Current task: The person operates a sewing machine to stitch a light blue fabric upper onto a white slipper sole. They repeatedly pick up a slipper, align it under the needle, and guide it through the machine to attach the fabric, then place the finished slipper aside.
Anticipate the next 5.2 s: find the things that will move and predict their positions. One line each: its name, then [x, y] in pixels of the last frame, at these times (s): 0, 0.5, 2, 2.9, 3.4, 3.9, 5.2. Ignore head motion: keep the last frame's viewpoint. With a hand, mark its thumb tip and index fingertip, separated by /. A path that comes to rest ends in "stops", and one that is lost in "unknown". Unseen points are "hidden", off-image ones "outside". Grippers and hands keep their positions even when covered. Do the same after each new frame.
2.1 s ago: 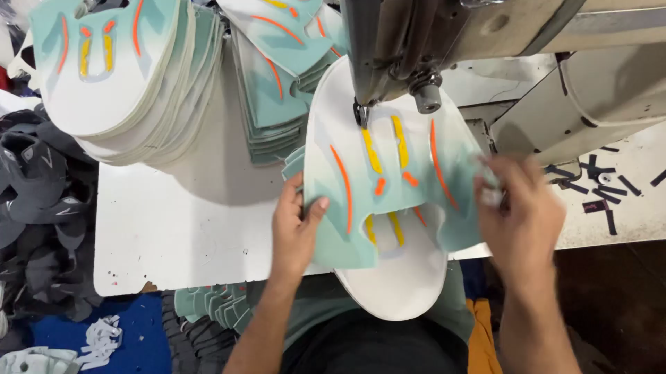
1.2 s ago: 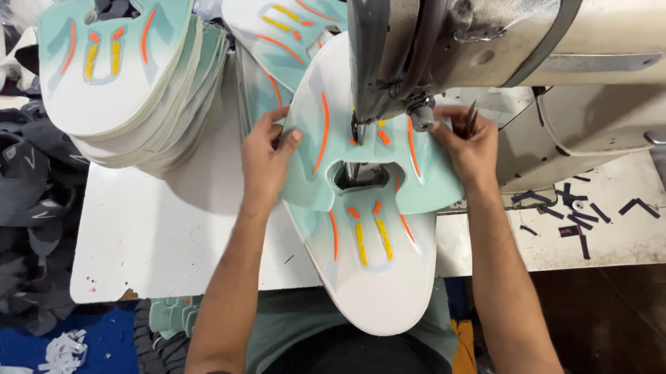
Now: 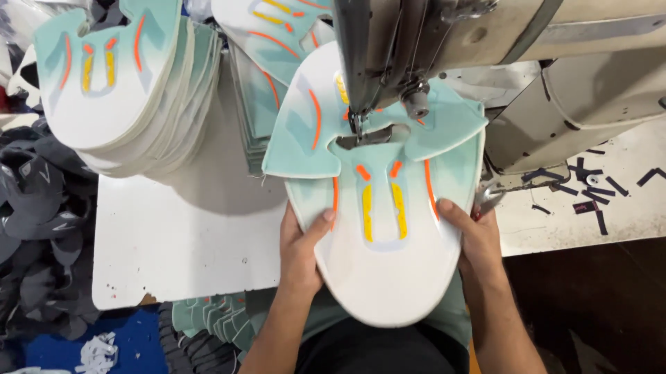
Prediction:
white and mint shoe upper: [352, 106] [352, 106] [312, 61] [294, 44] stops
white and mint shoe upper: [383, 210] [375, 186] [377, 155] [372, 154] [373, 115] [390, 125] [386, 154]
metal thread snips: [486, 199] [472, 170] hidden [461, 145] [461, 101] [433, 200] [487, 171]
left hand: [332, 213]/[324, 179] [329, 187]/[317, 160] [294, 64]/[279, 31] [348, 205]/[334, 178] [345, 154]/[332, 134] [372, 191]/[361, 169] [318, 216]/[301, 192]
right hand: [444, 202]/[443, 182] [431, 179]/[430, 164] [383, 107]/[377, 91] [421, 145]/[423, 126] [430, 110]/[431, 92] [415, 187]/[428, 158] [471, 166]/[477, 129]

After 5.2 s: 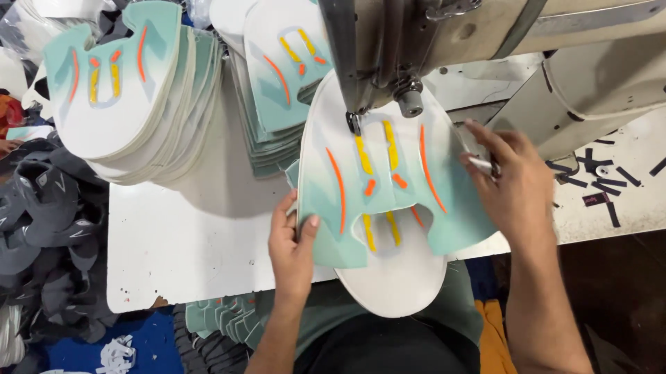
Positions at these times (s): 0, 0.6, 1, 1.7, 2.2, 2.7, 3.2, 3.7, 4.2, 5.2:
white and mint shoe upper: [378, 153] [362, 133] [355, 108] [335, 115] [335, 115] [335, 115] [335, 115] [309, 87] [311, 79] [268, 54]
white and mint shoe upper: [382, 231] [382, 231] [382, 231] [378, 227] [371, 208] [371, 176] [376, 160] [376, 160] [376, 160] [368, 158]
metal thread snips: [482, 165] [477, 135] [476, 89] [471, 151] [467, 196] [470, 160] hidden hidden hidden [460, 148]
left hand: [316, 217]/[299, 193] [293, 174]/[284, 153] [265, 140]/[263, 120] [341, 262]/[317, 223] [323, 211]/[322, 189] [324, 180]/[319, 162] [276, 171]/[273, 155] [300, 99]/[285, 61] [298, 94]/[285, 63] [348, 210]/[329, 178]
right hand: [466, 161]/[470, 123] [436, 134]/[435, 116] [446, 92]/[444, 70] [435, 239]/[452, 207] [432, 200]/[435, 170] [432, 162]/[435, 141] [519, 113]/[476, 120] [404, 110]/[417, 101] [398, 106]/[380, 100] [414, 153]/[415, 131]

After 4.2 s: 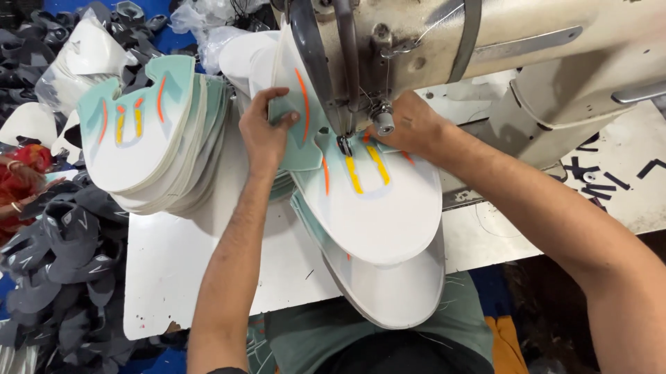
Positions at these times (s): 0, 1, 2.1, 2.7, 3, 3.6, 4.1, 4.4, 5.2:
white and mint shoe upper: [304, 102] [257, 82] stops
white and mint shoe upper: [366, 171] [354, 169] [348, 127] [352, 137] [346, 136] [356, 160] [331, 138] [323, 123] [316, 126]
white and mint shoe upper: [381, 280] [381, 280] [381, 280] [381, 280] [381, 280] [381, 280] [381, 280] [381, 280] [363, 242]
metal thread snips: hidden [438, 156] [431, 138] [428, 171] [427, 188] [466, 176] [447, 142] [438, 115] [450, 261]
left hand: [296, 117]/[285, 92] [341, 214]/[325, 188] [312, 147]/[307, 132] [322, 183]/[328, 174] [310, 170]/[313, 158] [306, 212]/[293, 195] [285, 178]/[278, 164] [279, 155]/[273, 144] [354, 279]/[318, 246]
right hand: [385, 124]/[368, 119] [399, 163]/[399, 144] [401, 135]/[406, 118] [427, 171]/[426, 143] [405, 187]/[405, 156] [451, 162]/[448, 141] [409, 149]/[410, 129] [404, 125]/[405, 110] [421, 262]/[433, 237]

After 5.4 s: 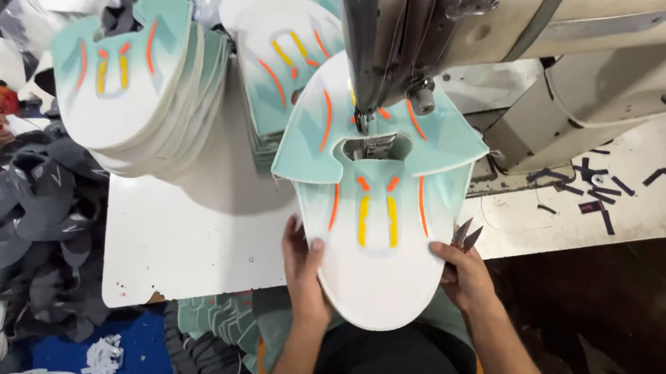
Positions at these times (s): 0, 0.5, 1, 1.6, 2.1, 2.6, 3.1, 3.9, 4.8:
white and mint shoe upper: [366, 110] [366, 110] [366, 110] [366, 110] [325, 73] [291, 28] stops
white and mint shoe upper: [378, 218] [379, 192] [369, 163] [378, 153] [378, 153] [380, 150] [374, 139] [378, 107] [391, 129]
metal thread snips: [463, 241] [475, 186] [467, 151] hidden hidden hidden [464, 135] hidden [403, 225]
left hand: [324, 239]/[300, 210] [331, 192]/[324, 167] [325, 157]/[313, 133] [259, 85]/[243, 70] [305, 79]/[292, 51] [278, 137]/[275, 126] [353, 187]/[333, 159] [341, 166]/[330, 147] [376, 201]/[359, 171]
right hand: [430, 240]/[436, 217] [435, 187]/[436, 174] [428, 152]/[429, 140] [457, 61]/[462, 49] [404, 99]/[394, 92] [454, 130]/[487, 95] [425, 135]/[422, 122] [420, 148]/[424, 126] [411, 224]/[403, 176]

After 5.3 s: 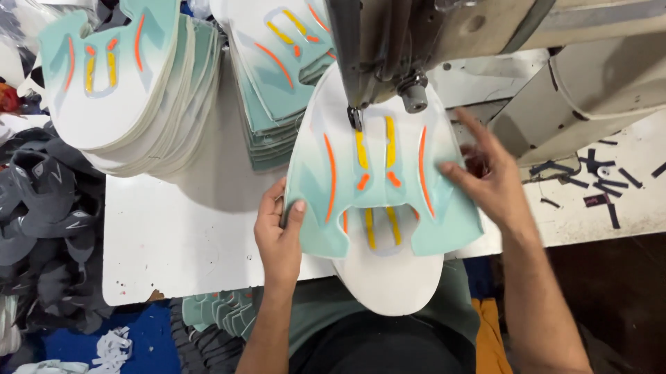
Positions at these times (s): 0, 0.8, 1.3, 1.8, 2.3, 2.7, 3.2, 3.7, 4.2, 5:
white and mint shoe upper: [377, 153] [350, 112] [350, 112] [350, 112] [350, 112] [350, 112] [350, 112] [318, 79] [318, 77] [279, 38]
white and mint shoe upper: [382, 229] [382, 229] [375, 229] [379, 222] [377, 195] [372, 170] [380, 163] [380, 163] [380, 163] [370, 160]
metal thread snips: [437, 223] [487, 204] [477, 212] [468, 219] [475, 184] [466, 152] hidden hidden hidden [463, 146]
left hand: [302, 202]/[289, 181] [268, 203]/[264, 188] [352, 270]/[306, 237] [337, 264]/[314, 219] [335, 207]/[328, 183] [329, 178]/[321, 156] [264, 103]/[238, 89] [289, 86]/[280, 54] [287, 85]/[279, 56] [347, 207]/[329, 177]
right hand: [445, 168]/[461, 121] [461, 199]/[462, 174] [439, 250]/[450, 218] [437, 218]/[439, 204] [435, 184]/[434, 172] [427, 157]/[428, 141] [463, 72]/[473, 53] [416, 103]/[409, 102] [384, 107]/[381, 68] [423, 147]/[419, 130]

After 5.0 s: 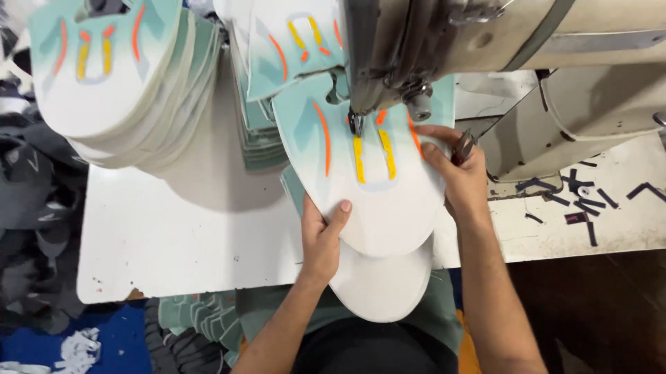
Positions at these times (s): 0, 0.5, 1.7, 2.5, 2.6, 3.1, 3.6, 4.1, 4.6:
white and mint shoe upper: [374, 156] [372, 124] [373, 117] [395, 122] [397, 124] [386, 148] [372, 141] [366, 108] [365, 109]
metal thread snips: [463, 148] [458, 112] [455, 121] [461, 177] [461, 185] [400, 260] [478, 158] [481, 104] hidden
left hand: [348, 201]/[330, 171] [343, 157]/[325, 128] [329, 149]/[313, 122] [342, 162]/[346, 149] [339, 153]/[344, 141] [340, 209]/[326, 186] [297, 173]/[285, 153] [277, 127]/[268, 109] [346, 258]/[305, 223]
right hand: [424, 147]/[422, 130] [426, 115]/[425, 102] [425, 119]/[426, 105] [456, 176]/[462, 148] [442, 181]/[449, 151] [395, 254]/[388, 222] [433, 159]/[439, 134] [439, 107]/[443, 88] [424, 251]/[439, 221]

